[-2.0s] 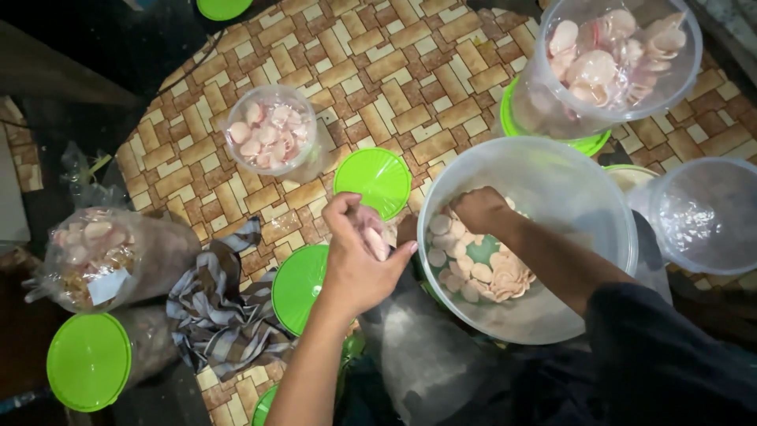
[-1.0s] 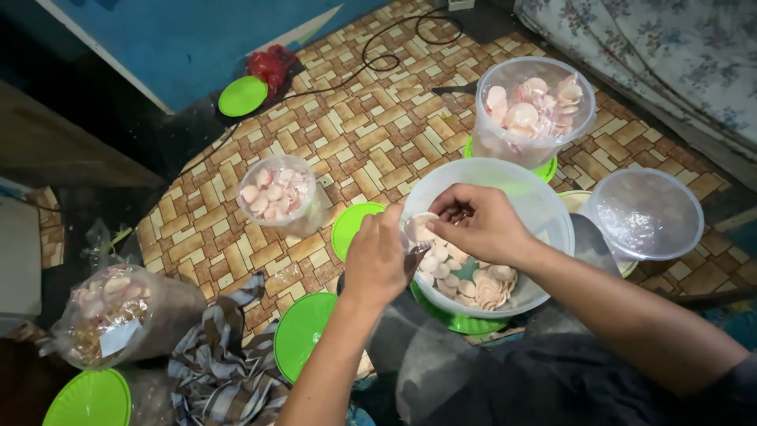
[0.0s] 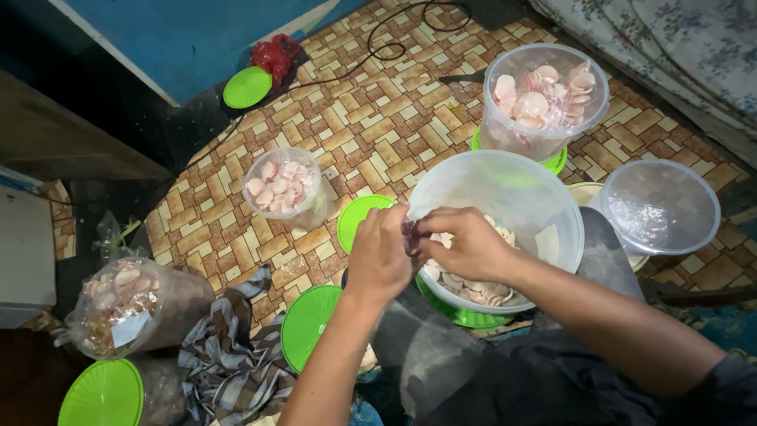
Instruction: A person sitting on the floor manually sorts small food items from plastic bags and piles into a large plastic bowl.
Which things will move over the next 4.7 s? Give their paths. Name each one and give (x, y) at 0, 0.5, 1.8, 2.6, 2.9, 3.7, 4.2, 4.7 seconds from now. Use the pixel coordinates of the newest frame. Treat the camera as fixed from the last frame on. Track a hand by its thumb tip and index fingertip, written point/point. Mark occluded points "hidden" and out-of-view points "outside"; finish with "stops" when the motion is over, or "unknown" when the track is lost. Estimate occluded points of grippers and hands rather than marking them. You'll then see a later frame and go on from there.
small clear plastic bag of crackers: (410, 237) (410, 232) (401, 226) (429, 245) (430, 244) (425, 239) stops
pink round crackers: hidden hidden (456, 205) (451, 226) (441, 232) hidden hidden hidden
left hand: (425, 241)/(404, 208) (429, 239)/(404, 199) (413, 241)/(393, 207) (447, 261)/(432, 220) (448, 258)/(435, 218) (445, 253)/(432, 219) (438, 247)/(425, 212) (444, 246)/(430, 219)
right hand: (417, 244)/(407, 234) (424, 235)/(420, 222) (447, 205)/(446, 202) (475, 236)/(470, 235) (459, 246)/(455, 246) (440, 262)/(436, 233) (446, 238)/(450, 217) (443, 245)/(448, 231)

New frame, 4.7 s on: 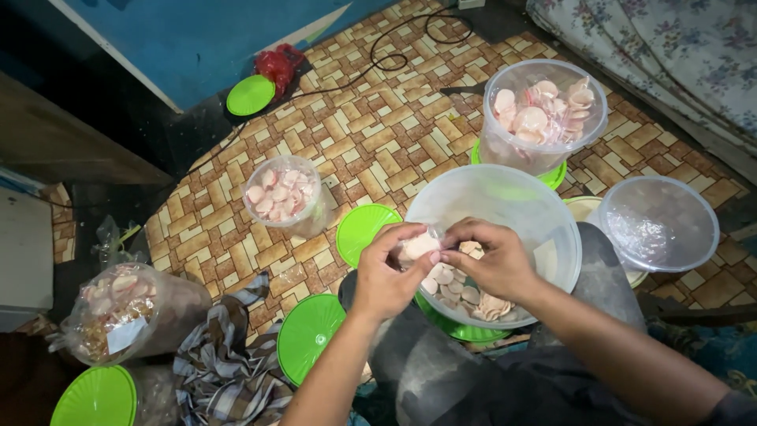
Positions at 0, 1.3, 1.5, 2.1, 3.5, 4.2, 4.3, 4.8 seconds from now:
small clear plastic bag of crackers: (419, 247) (420, 251) (424, 254) (438, 267) (453, 271) (467, 269) (467, 268) (456, 273)
left hand: (439, 257)/(425, 230) (449, 257)/(431, 231) (448, 259)/(427, 235) (448, 268)/(446, 254) (440, 273)/(443, 263) (446, 279)/(443, 271) (445, 276)/(444, 269) (439, 273)/(438, 269)
right hand: (438, 256)/(443, 242) (448, 253)/(443, 254) (455, 251)/(454, 247) (458, 259)/(468, 241) (459, 266)/(469, 257) (479, 250)/(500, 250) (482, 249)/(505, 249) (468, 261)/(467, 247)

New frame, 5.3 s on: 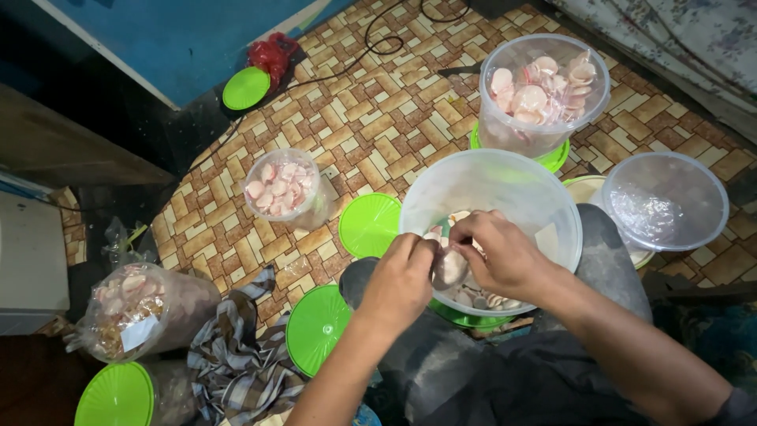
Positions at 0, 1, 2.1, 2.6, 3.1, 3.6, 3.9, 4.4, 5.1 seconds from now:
small clear plastic bag of crackers: (448, 265) (435, 257) (441, 265) (437, 267) (435, 262) (445, 273) (493, 196) (557, 107) (557, 107)
left hand: (427, 253)/(436, 248) (426, 252)/(427, 245) (430, 261)/(437, 249) (421, 259)/(430, 254) (419, 262)/(429, 256) (445, 247)/(446, 245) (462, 187)/(466, 182) (464, 246)/(457, 254) (461, 240)/(464, 237)
right hand: (457, 247)/(455, 238) (448, 251)/(446, 247) (446, 257)/(447, 255) (447, 260)/(453, 257) (443, 265)/(447, 254) (463, 249)/(463, 247) (524, 156)/(528, 161) (663, 161)/(656, 171) (641, 212)/(643, 196)

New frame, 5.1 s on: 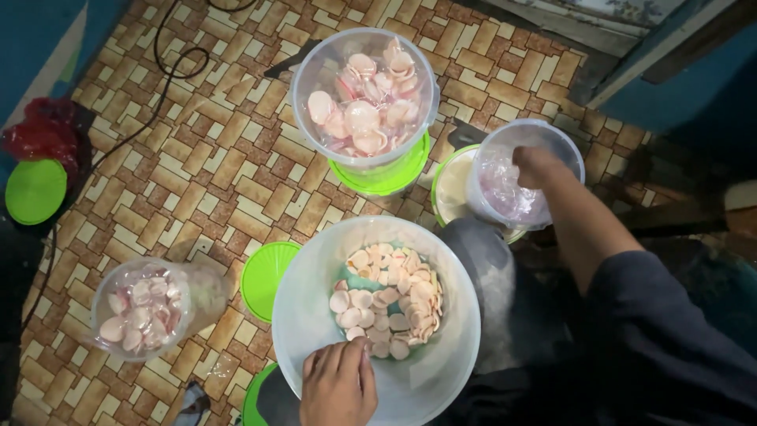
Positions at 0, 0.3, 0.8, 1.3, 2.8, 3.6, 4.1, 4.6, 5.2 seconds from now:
small clear plastic bag: hidden (521, 149) (501, 318) (579, 119) outside outside outside outside outside
left hand: (365, 355)/(368, 344) (355, 367)/(357, 350) (454, 398)/(374, 315) (486, 208)/(490, 186) outside outside outside outside outside
right hand: (520, 181)/(516, 161) (520, 151)/(519, 156) (494, 319)/(476, 317) (608, 116)/(599, 101) outside (341, 425)/(334, 422) outside outside/(284, 422) (394, 272)/(394, 268)

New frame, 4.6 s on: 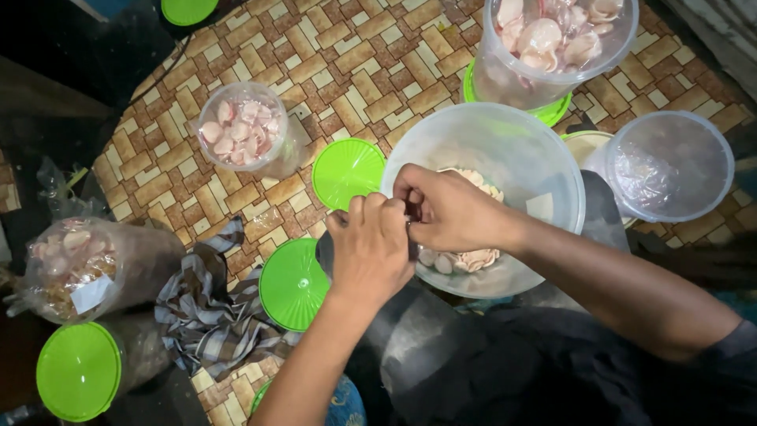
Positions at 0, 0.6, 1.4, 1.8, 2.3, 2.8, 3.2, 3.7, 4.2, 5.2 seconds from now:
small clear plastic bag: (410, 225) (374, 230) (383, 232) (392, 239) (404, 243) (393, 236) (388, 239) (392, 242) (379, 243) (377, 236)
bunch of pink crackers: hidden hidden hidden (472, 200) (426, 243) (401, 237) (391, 241) (396, 242) (388, 248) (382, 235)
left hand: (398, 232)/(397, 211) (370, 219)/(357, 215) (389, 239)/(367, 221) (405, 249)/(378, 227) (411, 258)/(388, 235) (402, 257)/(378, 232) (397, 250)/(372, 223) (401, 248)/(376, 212) (400, 249)/(364, 207) (365, 218)/(350, 193)
right hand: (412, 230)/(400, 201) (478, 195)/(479, 193) (479, 207)/(469, 197) (469, 217)/(466, 192) (424, 269)/(420, 227) (405, 252)/(400, 222) (405, 237)/(395, 219) (402, 233)/(387, 220) (394, 247)/(370, 208) (400, 236)/(393, 222)

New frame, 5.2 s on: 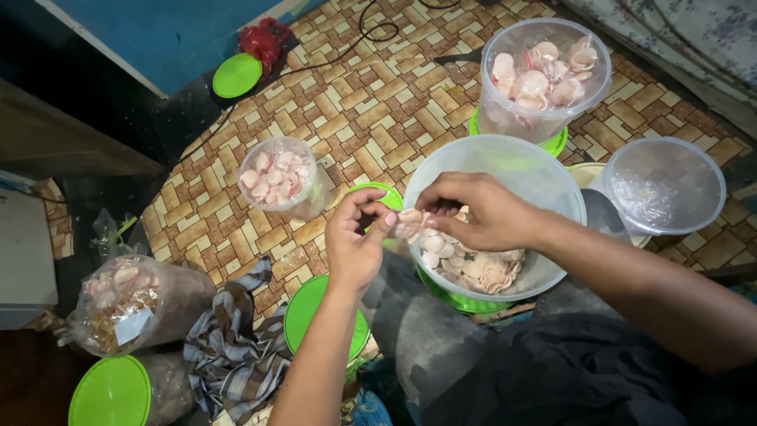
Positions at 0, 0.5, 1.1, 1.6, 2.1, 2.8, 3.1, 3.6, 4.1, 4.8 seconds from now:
small clear plastic bag: (406, 225) (404, 228) (409, 233) (390, 215) (398, 217) (404, 230) (415, 238) (421, 241) stops
bunch of pink crackers: (409, 224) (407, 228) (410, 235) (390, 219) (396, 221) (395, 236) (407, 245) (414, 247) (415, 246) hidden
bunch of pink crackers: hidden hidden hidden hidden hidden (481, 207) (472, 198) (452, 213) (443, 217) (439, 228)
left hand: (394, 214)/(383, 193) (390, 209)/(380, 191) (406, 216)/(397, 203) (376, 208)/(364, 196) (388, 216)/(371, 189) (386, 219)/(384, 197) (401, 228)/(389, 196) (411, 235)/(400, 206) (415, 236)/(404, 210) (418, 233)/(416, 222)
right hand: (425, 220)/(419, 209) (422, 226)/(415, 212) (418, 237)/(414, 233) (464, 201)/(457, 207) (507, 237)/(501, 235) (483, 211)/(479, 200) (481, 204)/(483, 183) (455, 218)/(463, 197) (452, 215)/(458, 202) (445, 231)/(444, 226)

